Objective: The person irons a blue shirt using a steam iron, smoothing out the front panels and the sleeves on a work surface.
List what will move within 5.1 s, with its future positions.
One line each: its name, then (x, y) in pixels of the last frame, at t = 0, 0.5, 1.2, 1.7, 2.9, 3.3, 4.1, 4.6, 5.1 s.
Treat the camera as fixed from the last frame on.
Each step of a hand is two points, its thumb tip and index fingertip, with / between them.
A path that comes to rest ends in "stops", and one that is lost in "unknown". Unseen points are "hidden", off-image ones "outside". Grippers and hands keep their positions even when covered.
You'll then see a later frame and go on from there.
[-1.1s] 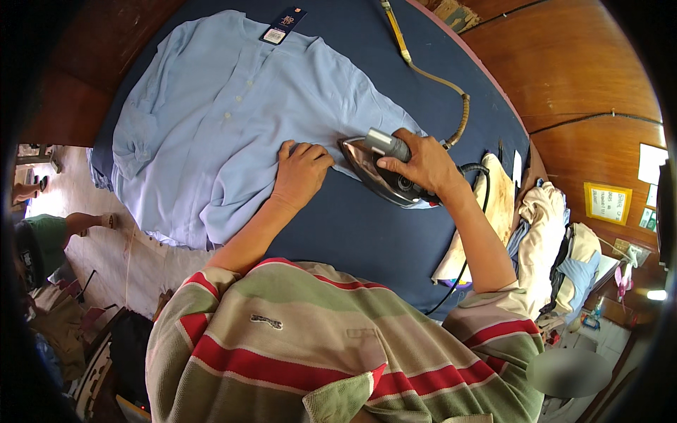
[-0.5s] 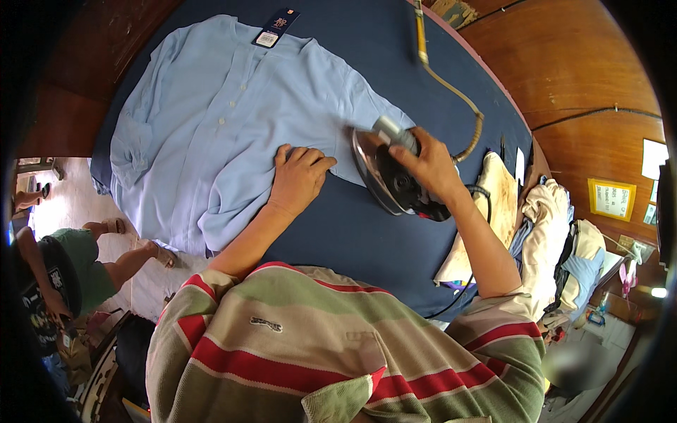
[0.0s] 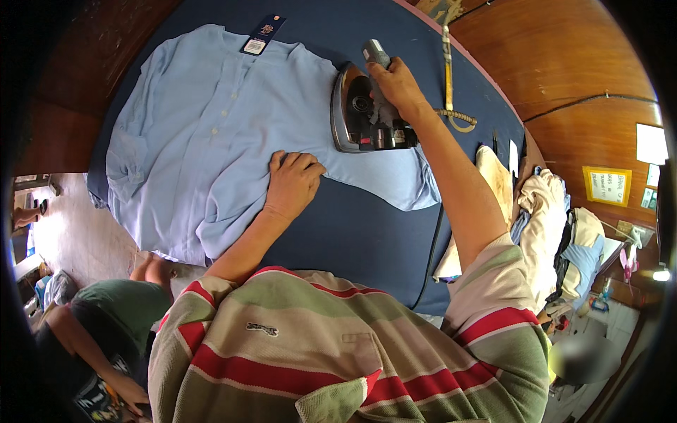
steam iron with grey handle: (368, 114) (405, 167) (367, 123) (396, 160) (372, 182) (400, 182) (392, 163) (397, 156) (399, 165)
light blue button-up shirt: (238, 135) (235, 121) (250, 136) (242, 134) (240, 134) (241, 127) (248, 128) stops
left hand: (316, 174)/(321, 170) (344, 81)/(345, 71) (328, 62)/(332, 55) (324, 179)/(331, 171) (308, 171)/(313, 169) (351, 114)/(355, 97) (336, 172)/(343, 161) (328, 175)/(329, 173) (334, 173)/(333, 169)
right hand: (367, 63)/(378, 68) (417, 130)/(424, 134) (360, 83)/(374, 86) (391, 131)/(404, 125) (361, 169)/(378, 156) (400, 150)/(408, 145) (391, 123)/(399, 121) (394, 115)/(401, 112) (396, 128)/(405, 121)

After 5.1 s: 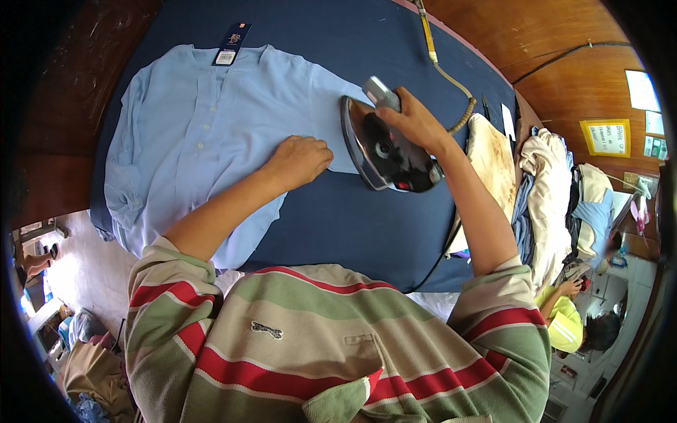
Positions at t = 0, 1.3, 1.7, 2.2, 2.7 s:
steam iron with grey handle: (387, 146) (501, 193) stops
right hand: (378, 110)/(388, 101) (335, 162)/(337, 156) (337, 165)/(340, 160) (344, 168)/(349, 166) (392, 185)/(391, 179)

